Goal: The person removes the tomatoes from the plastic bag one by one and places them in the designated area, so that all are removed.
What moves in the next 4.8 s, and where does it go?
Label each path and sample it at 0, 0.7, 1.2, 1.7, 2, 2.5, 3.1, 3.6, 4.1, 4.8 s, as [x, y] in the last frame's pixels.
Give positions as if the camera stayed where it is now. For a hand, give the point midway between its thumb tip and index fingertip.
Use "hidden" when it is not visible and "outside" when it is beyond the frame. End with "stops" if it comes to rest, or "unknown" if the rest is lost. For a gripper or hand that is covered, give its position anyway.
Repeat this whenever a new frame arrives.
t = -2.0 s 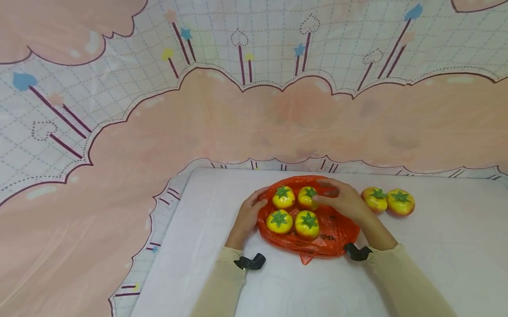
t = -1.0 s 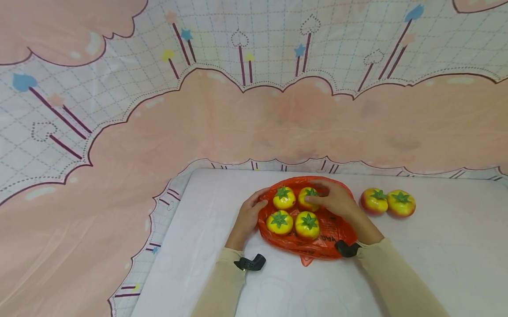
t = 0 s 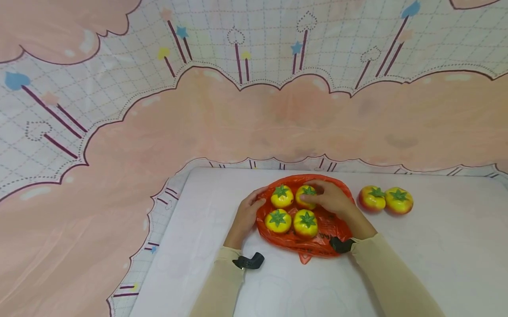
yellow-red tomato with green stem: [307, 196] [308, 197] [310, 197] [313, 196] [317, 195] [324, 196] [335, 198] [343, 198] [353, 200] [362, 200]
right hand: [297, 191] [299, 191] [301, 190] [302, 190] [307, 187] [313, 189] [323, 193] [332, 193] [342, 193] [352, 192]

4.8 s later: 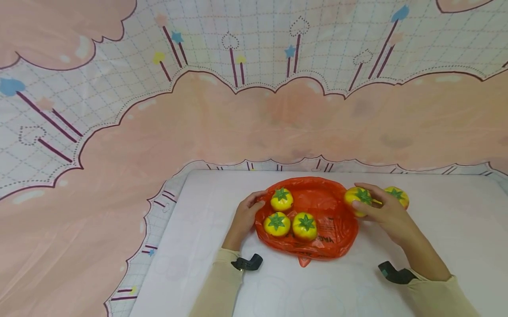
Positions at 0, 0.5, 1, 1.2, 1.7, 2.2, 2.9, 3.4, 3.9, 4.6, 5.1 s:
yellow-red tomato with green stem: [358, 201] [366, 201] [380, 200] [388, 199] [411, 196] [426, 195] [428, 200] [425, 200] stops
right hand: [348, 192] [357, 193] [372, 189] [380, 187] [404, 184] [423, 183] [426, 189] [425, 189] stops

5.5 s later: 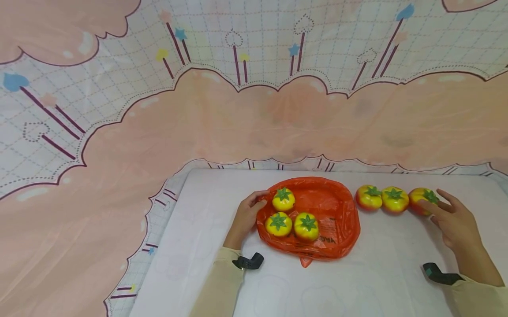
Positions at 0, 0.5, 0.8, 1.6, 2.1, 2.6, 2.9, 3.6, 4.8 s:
right hand: [427, 191] [431, 196] [427, 201] [399, 208] [372, 203] [348, 201] [334, 203] [303, 214] [293, 218]

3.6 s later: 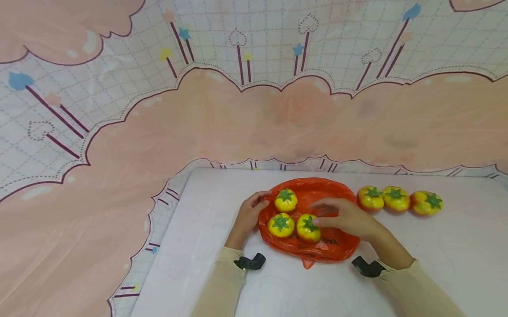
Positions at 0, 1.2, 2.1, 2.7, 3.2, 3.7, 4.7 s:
yellow-red tomato with green stem: [309, 228] [308, 229] [308, 229] [308, 230] [309, 227] [313, 226] [336, 222]
right hand: [306, 215] [295, 219] [295, 221] [295, 221] [297, 217] [301, 215] [325, 210]

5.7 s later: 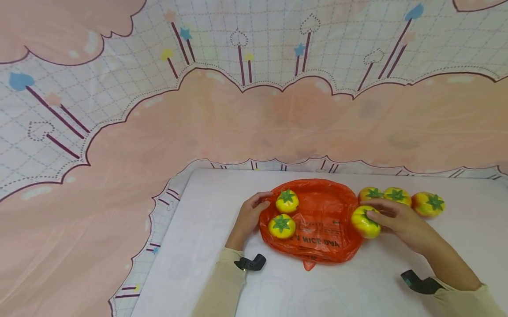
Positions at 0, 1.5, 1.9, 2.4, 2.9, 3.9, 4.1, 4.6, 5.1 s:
yellow-red tomato with green stem: [366, 222] [379, 229] stops
right hand: [359, 208] [374, 217] [374, 217] [376, 216] [377, 214] [381, 202] [372, 199] [344, 200] [324, 201]

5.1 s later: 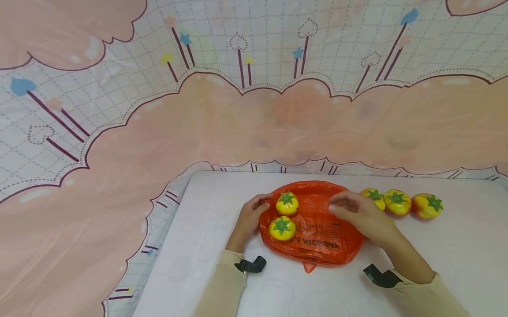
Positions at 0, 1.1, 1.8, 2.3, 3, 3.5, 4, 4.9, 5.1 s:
right hand: [323, 204] [285, 219] [279, 219] [278, 220] [276, 222] stops

